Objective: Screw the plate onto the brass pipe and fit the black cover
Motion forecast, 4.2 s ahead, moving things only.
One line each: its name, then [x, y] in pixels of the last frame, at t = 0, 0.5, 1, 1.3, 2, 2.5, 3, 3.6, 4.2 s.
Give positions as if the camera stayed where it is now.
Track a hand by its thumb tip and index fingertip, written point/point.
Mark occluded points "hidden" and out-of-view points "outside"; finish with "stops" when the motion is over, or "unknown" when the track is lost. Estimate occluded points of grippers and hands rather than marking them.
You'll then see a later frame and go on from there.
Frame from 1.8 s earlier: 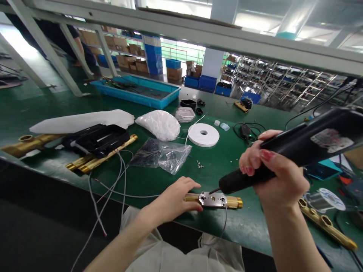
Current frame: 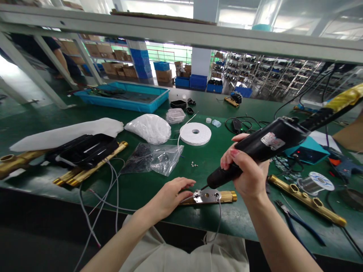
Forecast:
black electric screwdriver: [256, 151] [241, 151] [220, 144] [212, 144] [283, 138] [301, 144] [309, 150] [312, 155] [307, 175]
small silver screw: hidden hidden hidden hidden hidden [200, 164] [205, 172] [207, 174] hidden
left hand: [192, 192]/[196, 184] [194, 207]/[195, 199] [193, 203]/[194, 202] [193, 203]/[195, 201] [194, 159]/[194, 161] [203, 161]/[200, 163] [205, 172]/[202, 173] [208, 175]/[206, 173] [213, 200]/[227, 201]
right hand: [232, 151]/[235, 142] [215, 154]/[218, 142] [192, 155]/[197, 148] [187, 158]/[186, 141] [255, 136]/[258, 127] [279, 140]/[283, 130] [284, 145]/[291, 134] [290, 149]/[296, 138] [285, 171]/[287, 160]

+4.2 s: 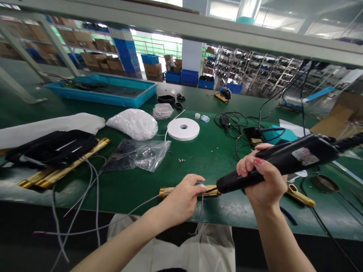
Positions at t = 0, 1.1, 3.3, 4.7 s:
black electric screwdriver: [276, 162] [249, 155] [209, 143] [209, 143]
left hand: [197, 192]/[210, 193] [193, 195]/[197, 187] [116, 174]/[122, 164] [118, 153]/[126, 146]
right hand: [256, 160]/[260, 150] [207, 162]/[211, 156] [223, 158]/[229, 163] [175, 115]/[171, 114]

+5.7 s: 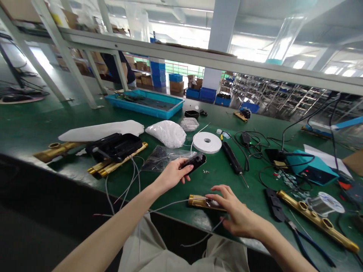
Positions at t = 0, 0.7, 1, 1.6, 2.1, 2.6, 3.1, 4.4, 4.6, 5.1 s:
black plastic cover: [193, 162] [212, 181] [215, 187] [213, 193] [216, 190] [220, 191] [219, 191] [226, 195] stops
left hand: [195, 166]/[194, 165] [211, 181]/[209, 179] [212, 185]/[213, 182] [214, 197]/[218, 186] [213, 194]/[218, 185] [213, 195]/[221, 188] [216, 194]/[220, 190] [230, 204]/[227, 192] [227, 198]/[228, 193] [227, 196]/[227, 193]
right hand: [227, 221]/[206, 197] [222, 201]/[217, 196] [221, 193]/[220, 195] [215, 190]/[214, 192] [218, 195]/[220, 200] [219, 194]/[219, 200] [223, 194]/[223, 196] [230, 200]/[230, 202] [232, 200]/[232, 202] [235, 201]/[232, 192]

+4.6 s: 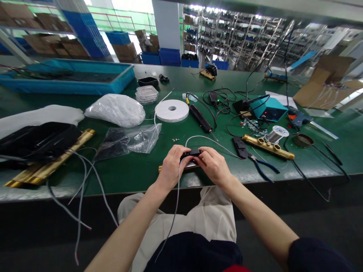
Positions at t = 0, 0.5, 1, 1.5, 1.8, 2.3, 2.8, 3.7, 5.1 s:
black plastic cover: [191, 154] [191, 153] [190, 152] [190, 154] [187, 156] [184, 155] [183, 157] [184, 157] [182, 163]
left hand: [191, 156]/[191, 152] [190, 156]/[191, 153] [190, 155]/[190, 153] [187, 154]/[188, 153] [185, 155]/[188, 153] [184, 155]/[187, 153] [186, 157]/[187, 154] [187, 157]/[187, 154] [174, 171]/[175, 158]
right hand: [196, 157]/[198, 159] [199, 157]/[195, 150] [199, 156]/[194, 149] [199, 153]/[195, 150] [191, 159]/[182, 157] [189, 159]/[188, 161] [186, 152]/[188, 153] [189, 152]/[193, 154] [189, 168]/[180, 161]

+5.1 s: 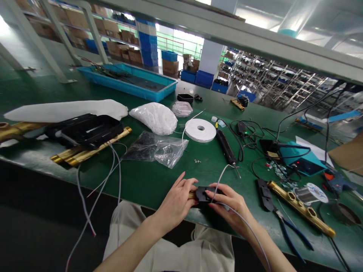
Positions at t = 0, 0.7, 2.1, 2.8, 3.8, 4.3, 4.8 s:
brass pipe with metal plate and wires: [205, 198] [212, 196] [203, 195] [203, 194] [202, 195] [203, 191] [195, 193]
black plastic cover: [206, 195] [213, 194] [203, 192] [202, 193] [202, 193] [203, 187] [200, 180]
left hand: [195, 200]/[201, 186] [209, 202]/[213, 189] [198, 202]/[202, 188] [200, 200]/[202, 188] [199, 201]/[202, 189] [201, 192]/[202, 183] [201, 181]/[191, 185]
right hand: [213, 205]/[207, 194] [226, 248]/[215, 234] [201, 161]/[200, 162] [215, 194]/[214, 195] [211, 179]/[210, 180] [218, 192]/[216, 178] [206, 199]/[207, 180]

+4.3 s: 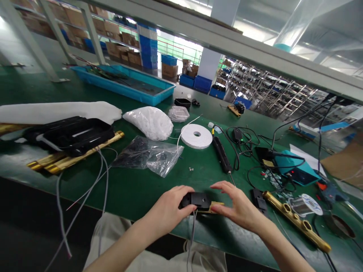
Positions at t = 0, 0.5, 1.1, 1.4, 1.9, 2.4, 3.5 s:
brass pipe with metal plate and wires: [196, 205] [187, 206] [195, 204] [196, 186] [198, 201] [198, 209] [200, 212]
black plastic cover: [196, 200] [193, 192] [196, 192] [196, 177] [200, 189] [200, 201] [201, 208]
left hand: [194, 206]/[196, 195] [195, 193]/[184, 197] [184, 216]/[190, 191] [187, 195]/[187, 181] [187, 202]/[196, 189] [187, 214]/[195, 202] [191, 219]/[196, 200]
right hand: [213, 206]/[210, 190] [199, 213]/[201, 192] [201, 212]/[202, 192] [200, 196]/[202, 181] [206, 206]/[205, 192] [209, 219]/[209, 201] [208, 219]/[206, 206]

